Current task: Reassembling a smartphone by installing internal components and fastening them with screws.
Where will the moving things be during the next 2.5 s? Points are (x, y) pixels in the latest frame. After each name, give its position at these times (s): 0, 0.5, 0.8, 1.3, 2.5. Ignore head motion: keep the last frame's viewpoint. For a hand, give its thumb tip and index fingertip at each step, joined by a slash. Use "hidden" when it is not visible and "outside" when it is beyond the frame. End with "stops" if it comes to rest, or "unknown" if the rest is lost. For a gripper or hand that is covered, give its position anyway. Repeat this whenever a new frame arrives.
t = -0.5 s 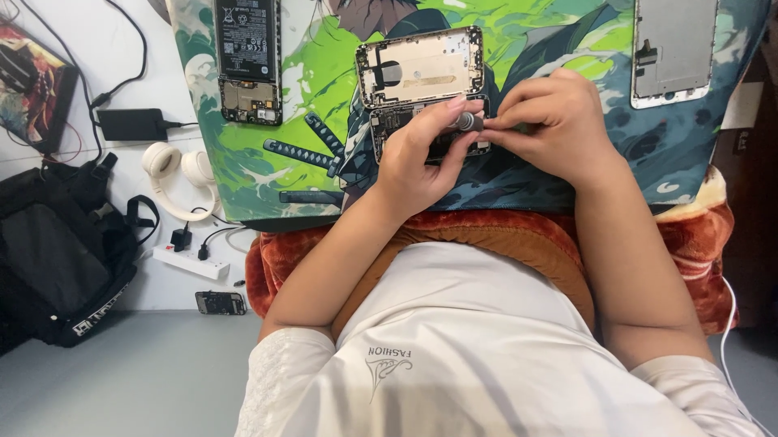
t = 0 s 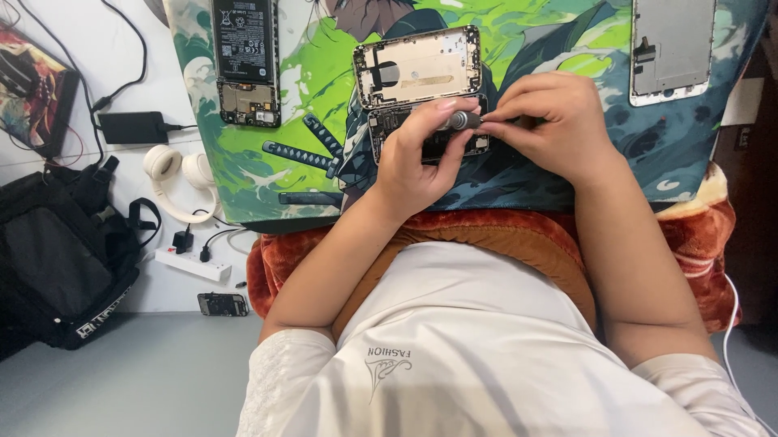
gray precision screwdriver: (461, 120) (444, 123) (472, 126) hidden hidden
left hand: (469, 135)/(452, 110) (455, 136)/(432, 113) (475, 139)/(474, 116) (471, 140)/(494, 121) (479, 128)/(495, 115)
right hand: (476, 125)/(492, 121) (484, 110)/(498, 108) (490, 98)/(504, 102) (494, 103)/(507, 108) (488, 102)/(503, 108)

